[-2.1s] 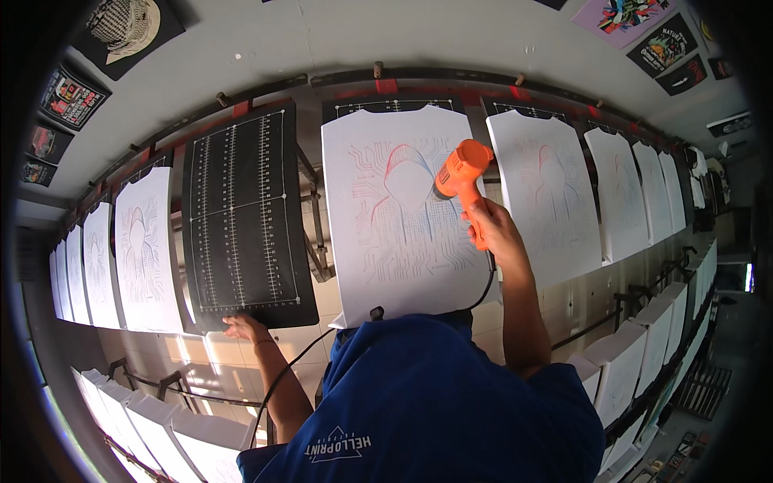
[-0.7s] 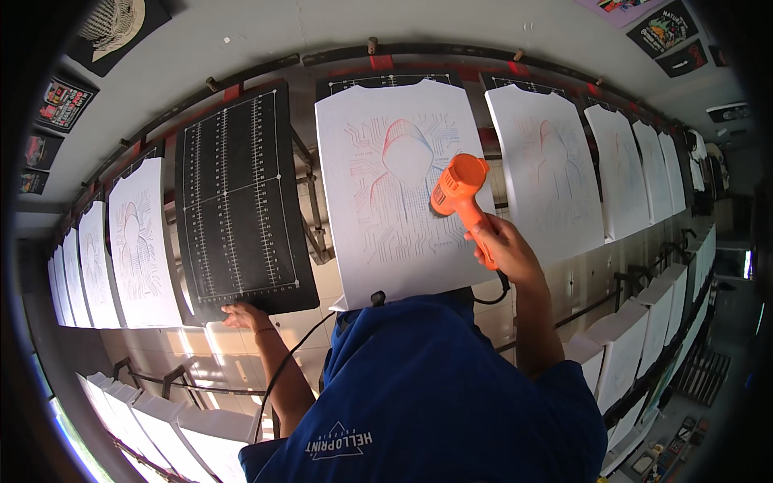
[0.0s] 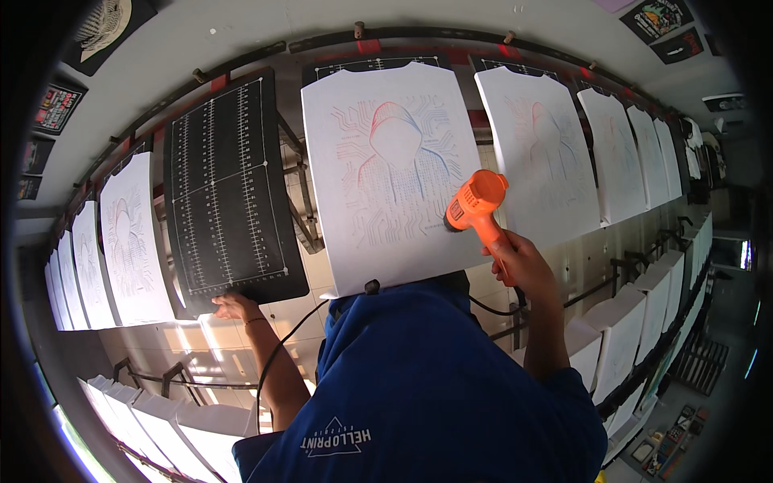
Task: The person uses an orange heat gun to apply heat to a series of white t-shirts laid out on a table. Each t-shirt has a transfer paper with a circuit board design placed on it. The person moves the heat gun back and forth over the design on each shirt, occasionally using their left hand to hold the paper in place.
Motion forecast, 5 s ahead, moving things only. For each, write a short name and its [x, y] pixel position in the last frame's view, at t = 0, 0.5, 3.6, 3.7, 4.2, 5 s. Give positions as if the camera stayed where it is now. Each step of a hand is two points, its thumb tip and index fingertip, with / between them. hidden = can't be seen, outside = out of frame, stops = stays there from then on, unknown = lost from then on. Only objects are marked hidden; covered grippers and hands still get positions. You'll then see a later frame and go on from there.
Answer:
orange heat gun: [477, 209] [461, 206] [368, 171] [367, 167] [357, 175] [406, 179]
right hand: [495, 241]/[486, 239] [475, 241]/[465, 237] [399, 195]/[392, 198] [396, 188]/[390, 192] [387, 197]/[380, 199] [439, 195]/[429, 200]

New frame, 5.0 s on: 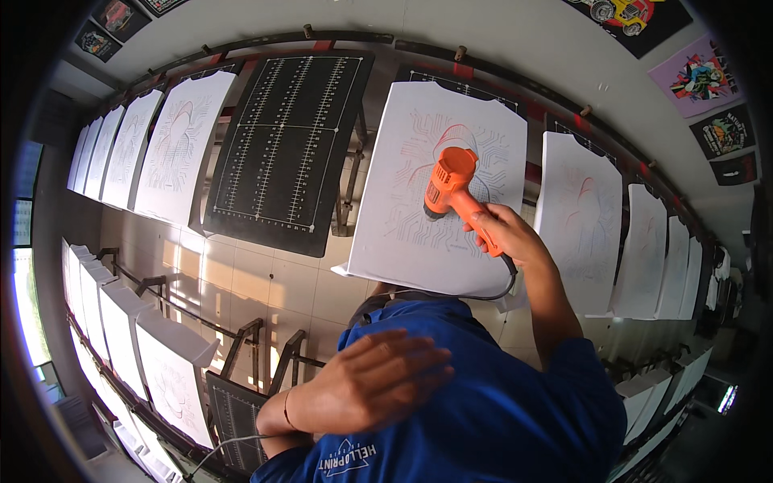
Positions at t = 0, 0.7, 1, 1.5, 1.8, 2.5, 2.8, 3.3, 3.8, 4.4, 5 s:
orange heat gun: [454, 188] [473, 189] [487, 179] [497, 158] [483, 203] [498, 171] [442, 158] [490, 209] [623, 281] [660, 247] [634, 177]
left hand: [413, 391]/[443, 370] outside/[523, 480] outside/[416, 433] [398, 238]/[387, 211] [404, 198]/[393, 172] [412, 239]/[409, 209] [385, 224]/[370, 196] [376, 207]/[357, 185] [448, 232]/[429, 214] [497, 245]/[478, 228] [443, 242]/[416, 237]
right hand: [476, 213]/[466, 216] [490, 216]/[481, 219] [497, 211]/[487, 212] [500, 188]/[491, 189] [496, 233]/[488, 230] [494, 203]/[490, 202] [442, 193]/[442, 195] [485, 249]/[486, 247] [606, 315]/[602, 297] [656, 274]/[644, 272] [635, 199]/[629, 208]

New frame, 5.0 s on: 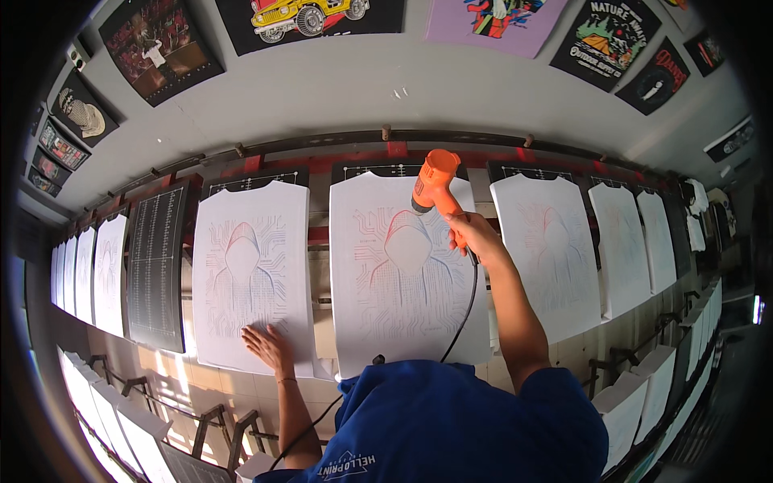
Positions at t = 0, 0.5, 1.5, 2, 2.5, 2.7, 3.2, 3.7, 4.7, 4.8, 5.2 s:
orange heat gun: [437, 187] [436, 184] [466, 185] [470, 200] [461, 204] [451, 205] [472, 217] [429, 192] [477, 224] [476, 225] [479, 247]
left hand: [266, 328]/[244, 328] [289, 318]/[265, 314] [215, 356]/[244, 355] unknown
right hand: [447, 216]/[449, 230] [444, 217]/[446, 227] [467, 215]/[468, 226] [476, 231]/[477, 242] [470, 234]/[471, 245] [463, 240]/[464, 250] [474, 252]/[477, 261] [440, 225]/[444, 236] [481, 260]/[483, 270] [485, 259]/[486, 270] [490, 284]/[491, 292]

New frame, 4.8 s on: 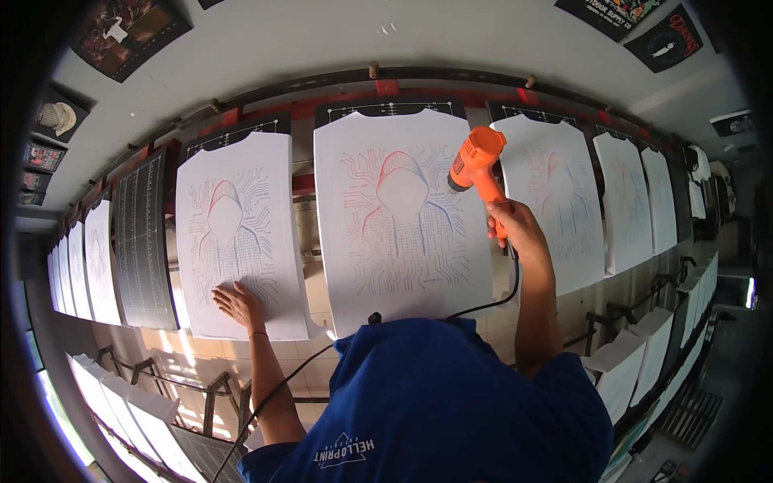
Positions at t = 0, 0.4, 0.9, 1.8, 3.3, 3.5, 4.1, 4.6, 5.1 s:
orange heat gun: [477, 167] [482, 191] [453, 171] [479, 199] [493, 271] [492, 276] [466, 263] [478, 236] [466, 209]
left hand: [236, 283]/[215, 286] [271, 279]/[247, 272] [260, 274]/[237, 272] [255, 277]/[232, 276] [293, 291]/[269, 284] [293, 291]/[270, 284] [297, 296]/[274, 288] unknown
right hand: [488, 204]/[489, 216] [495, 233]/[495, 241] [465, 212]/[467, 222] [485, 239]/[484, 248] [507, 315]/[506, 317] [508, 321]/[506, 322] [488, 306]/[485, 307] [486, 283]/[485, 288] [469, 257]/[468, 263]

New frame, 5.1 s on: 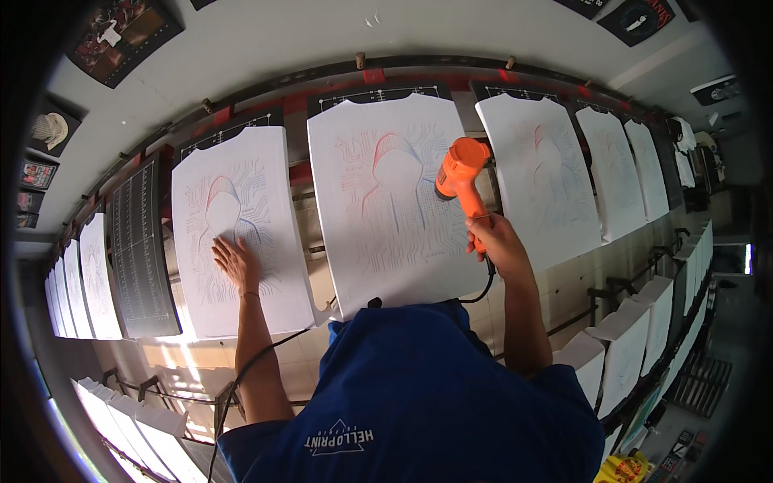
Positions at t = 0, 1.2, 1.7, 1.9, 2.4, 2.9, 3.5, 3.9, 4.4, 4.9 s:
orange heat gun: [461, 176] [450, 203] [429, 188] [425, 186] [395, 169] [387, 180] [358, 221] [448, 201] [448, 214] [448, 223]
left hand: [240, 239]/[218, 237] [239, 269]/[219, 265] [257, 267]/[235, 257] [229, 266]/[209, 264] [286, 270]/[264, 255] [263, 265]/[241, 257] [230, 268]/[210, 266] [277, 271]/[252, 262] [255, 289]/[231, 287] [266, 287]/[241, 286]
right hand: [470, 220]/[468, 229] [462, 250]/[464, 258] [450, 230]/[453, 240] [446, 229]/[448, 240] [414, 210]/[422, 222] [413, 225]/[419, 232] [390, 265]/[394, 269] [460, 245]/[460, 253] [461, 258]/[461, 267] [465, 270]/[465, 275]

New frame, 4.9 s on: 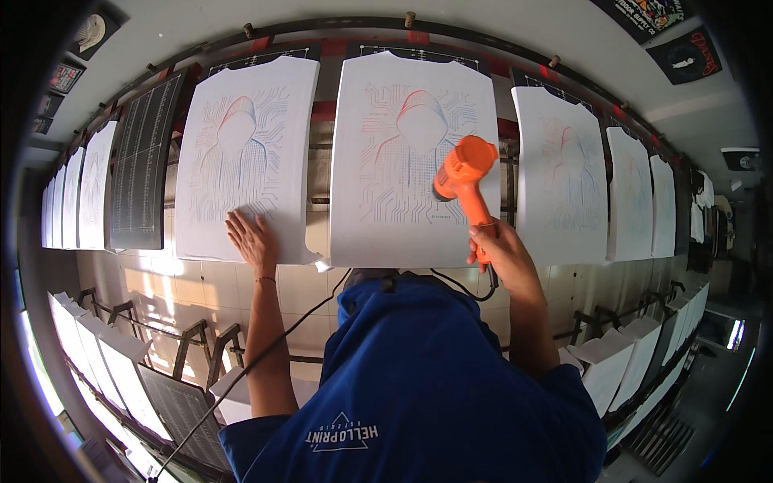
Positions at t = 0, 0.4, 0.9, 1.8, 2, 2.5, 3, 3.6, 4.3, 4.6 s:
orange heat gun: [465, 176] [397, 172] [361, 185] [406, 178] [411, 193] [439, 183] [449, 205] [471, 192] [508, 210] [484, 173]
right hand: [473, 228]/[471, 236] [427, 217]/[428, 225] [394, 231]/[400, 235] [431, 228]/[434, 234] [438, 239]/[441, 246] [457, 236]/[458, 242] [476, 251]/[477, 259] [483, 246]/[481, 252] [505, 259]/[500, 264] [482, 220]/[477, 227]

